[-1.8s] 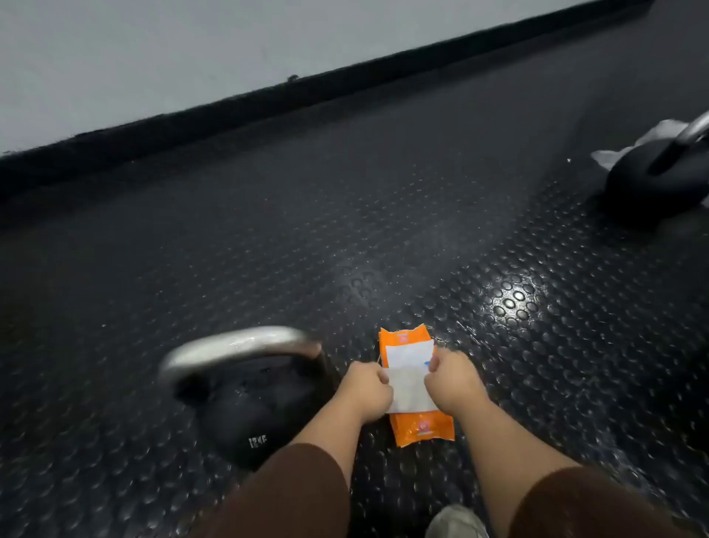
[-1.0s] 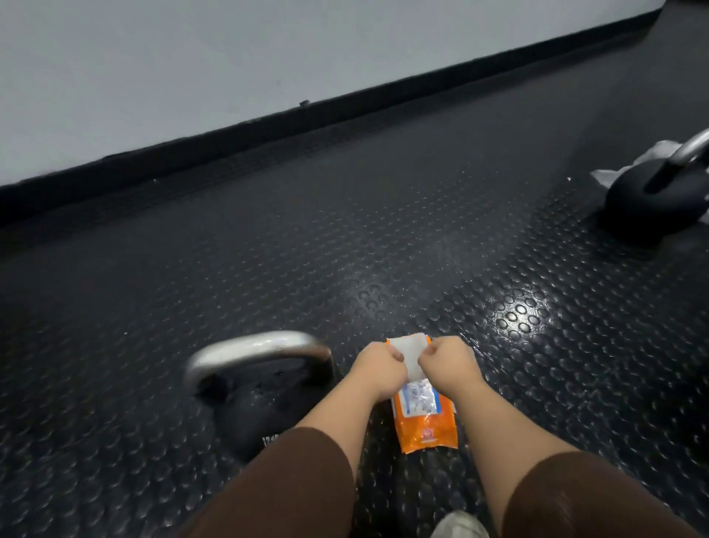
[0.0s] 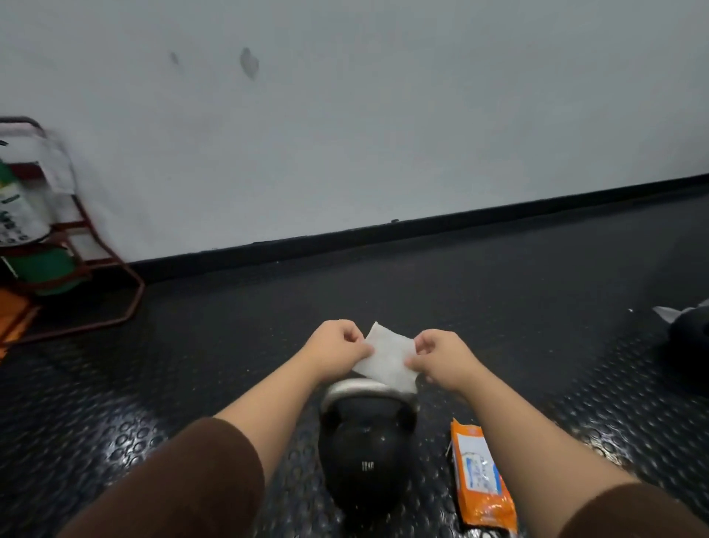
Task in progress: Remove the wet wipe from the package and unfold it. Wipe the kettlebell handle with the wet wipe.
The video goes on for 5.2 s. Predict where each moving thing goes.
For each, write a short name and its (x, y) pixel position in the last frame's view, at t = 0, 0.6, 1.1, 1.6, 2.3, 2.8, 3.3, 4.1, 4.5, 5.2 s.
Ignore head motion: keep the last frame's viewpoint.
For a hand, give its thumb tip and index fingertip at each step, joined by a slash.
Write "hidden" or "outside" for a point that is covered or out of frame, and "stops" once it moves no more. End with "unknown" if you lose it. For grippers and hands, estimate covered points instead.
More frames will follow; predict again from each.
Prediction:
white wet wipe: (389, 357) (335, 389) (327, 409) (323, 389) (305, 414) (316, 418) (331, 408) (283, 416) (317, 403) (330, 407)
left hand: (366, 351)/(358, 350) (311, 376)/(308, 366) (313, 376)/(316, 371) (316, 383)/(312, 386) (290, 397)/(292, 388) (306, 398)/(310, 395) (289, 388)/(291, 393) (277, 397)/(277, 399) (321, 406)/(310, 417) (348, 407)/(340, 384)
right hand: (409, 363)/(415, 359) (360, 396)/(367, 390) (328, 389)/(332, 393) (329, 373)/(323, 378) (330, 399)/(331, 403) (331, 392)/(335, 404) (347, 384)/(351, 404) (378, 407)/(397, 419) (379, 418)/(419, 418) (396, 405)/(406, 406)

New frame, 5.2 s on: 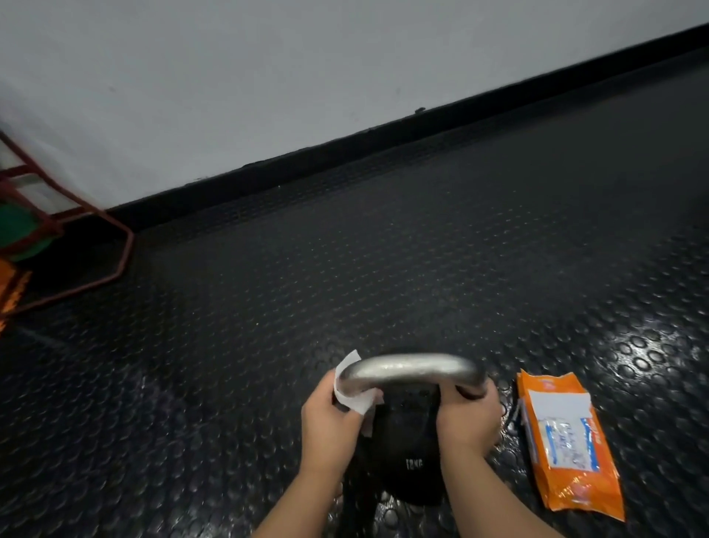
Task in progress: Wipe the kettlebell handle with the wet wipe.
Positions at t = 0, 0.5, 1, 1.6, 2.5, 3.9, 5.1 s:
white wet wipe: (352, 394) (341, 387) (338, 389) (337, 387) (340, 381) (338, 389) (346, 402)
left hand: (378, 391)/(364, 359) (370, 384)/(368, 371) (372, 376)/(358, 363) (368, 374)/(357, 366) (381, 376)/(372, 360) (377, 378)/(362, 375) (385, 386)/(378, 390)
right hand: (447, 374)/(461, 373) (448, 376)/(459, 374) (439, 375)/(451, 384) (441, 375)/(452, 366) stops

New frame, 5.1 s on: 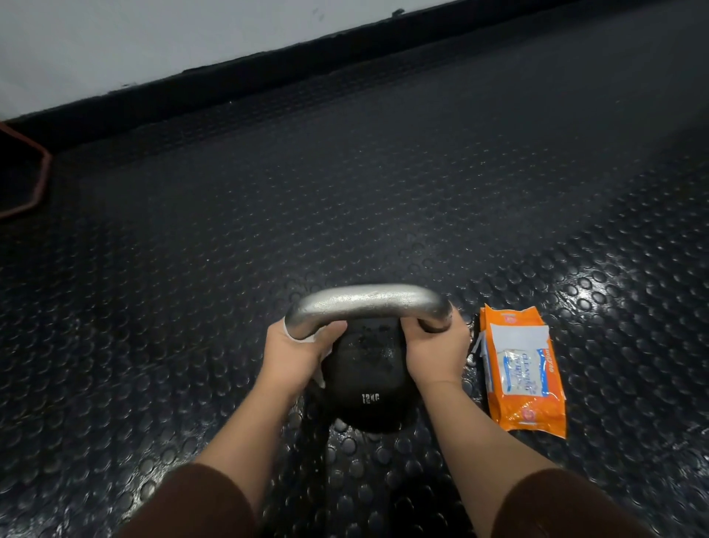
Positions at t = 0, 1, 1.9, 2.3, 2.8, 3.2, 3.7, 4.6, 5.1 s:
white wet wipe: (299, 339) (289, 327) (294, 332) (296, 333) (293, 322) (293, 309) (295, 315) (289, 323) (305, 314)
left hand: (342, 323)/(336, 327) (328, 312)/(308, 307) (338, 318)/(328, 306) (341, 330)/(331, 323) (340, 324)/(334, 297) (321, 318)/(326, 307) (349, 316)/(316, 277) (230, 296)/(323, 289) (299, 296)/(319, 295)

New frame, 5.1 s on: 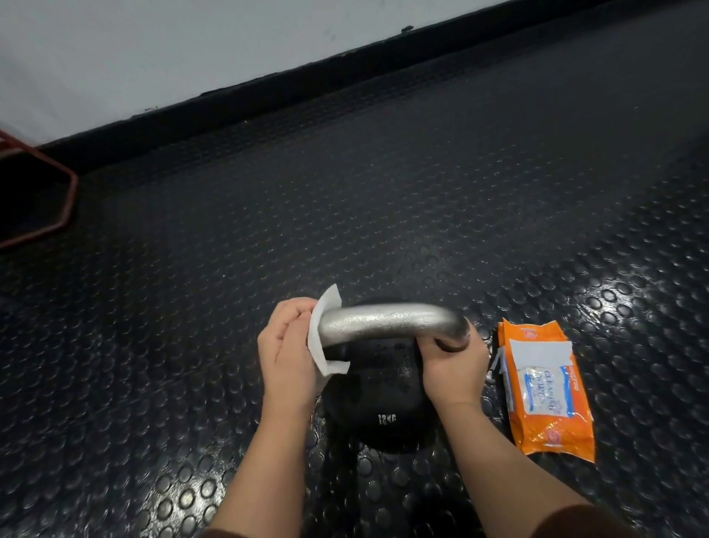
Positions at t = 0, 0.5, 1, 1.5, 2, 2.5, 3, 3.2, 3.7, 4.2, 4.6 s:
white wet wipe: (319, 334) (322, 343) (330, 342) (339, 332) (343, 328) (341, 326) (336, 336) (345, 321) (342, 332) (335, 346) (336, 346)
left hand: (314, 315)/(333, 314) (342, 290)/(331, 344) (343, 284)/(338, 338) (331, 287)/(339, 334) (322, 291)/(345, 327) (320, 292)/(346, 325) (334, 282)/(334, 334) (320, 295)/(347, 320) (342, 280)/(334, 332) (335, 278)/(328, 335) (340, 281)/(337, 331)

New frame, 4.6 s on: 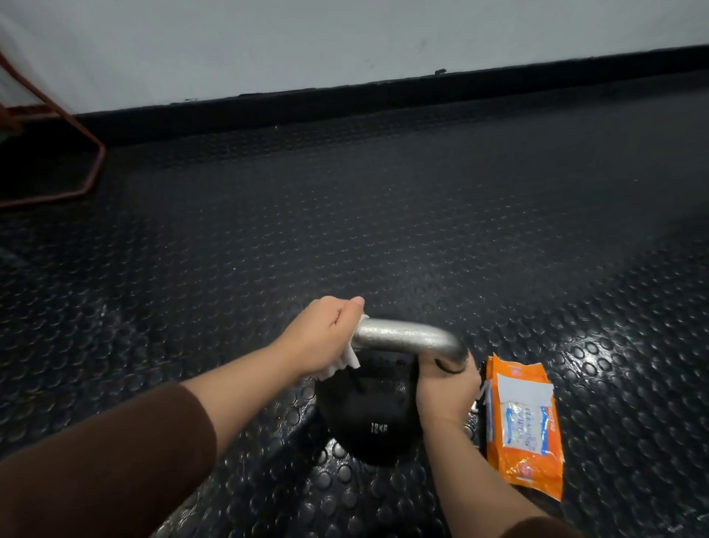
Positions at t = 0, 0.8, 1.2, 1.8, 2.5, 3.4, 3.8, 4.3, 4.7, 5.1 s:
white wet wipe: (348, 352) (350, 348) (351, 351) (358, 346) (362, 349) (373, 352) (354, 349) (368, 354) (382, 357) (375, 355)
left hand: (360, 294)/(352, 338) (368, 293)/(346, 335) (370, 297)/(347, 337) (357, 296)/(353, 342) (368, 296)/(350, 337) (376, 297)/(363, 339) (390, 300)/(381, 345) (386, 293)/(363, 331) stops
right hand: (424, 346)/(433, 338) (422, 346)/(432, 341) (423, 349)/(435, 343) (368, 402)/(377, 362) (362, 350)/(373, 328) (360, 359)/(372, 339) (355, 346)/(368, 311) (353, 350)/(370, 322) (356, 346)/(368, 311) (360, 348)/(374, 321)

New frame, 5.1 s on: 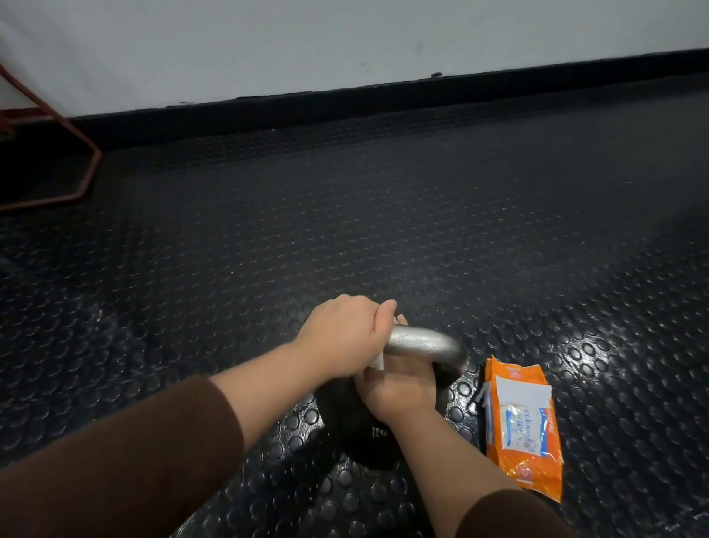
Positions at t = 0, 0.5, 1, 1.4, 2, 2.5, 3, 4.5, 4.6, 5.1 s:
white wet wipe: (377, 359) (356, 355) (374, 347) (362, 355) (368, 354) (357, 355) (354, 353) (385, 355) (385, 357) (386, 365)
left hand: (391, 297)/(368, 339) (391, 302)/(359, 320) (369, 311)/(366, 342) (383, 297)/(354, 337) (381, 297)/(362, 342) (381, 295)/(354, 334) (382, 295)/(352, 335) (387, 306)/(373, 345) (390, 303)/(373, 344) (394, 308)/(377, 346)
right hand: (360, 352)/(373, 325) (395, 458)/(406, 388) (414, 350)/(453, 338) (423, 352)/(428, 354) stops

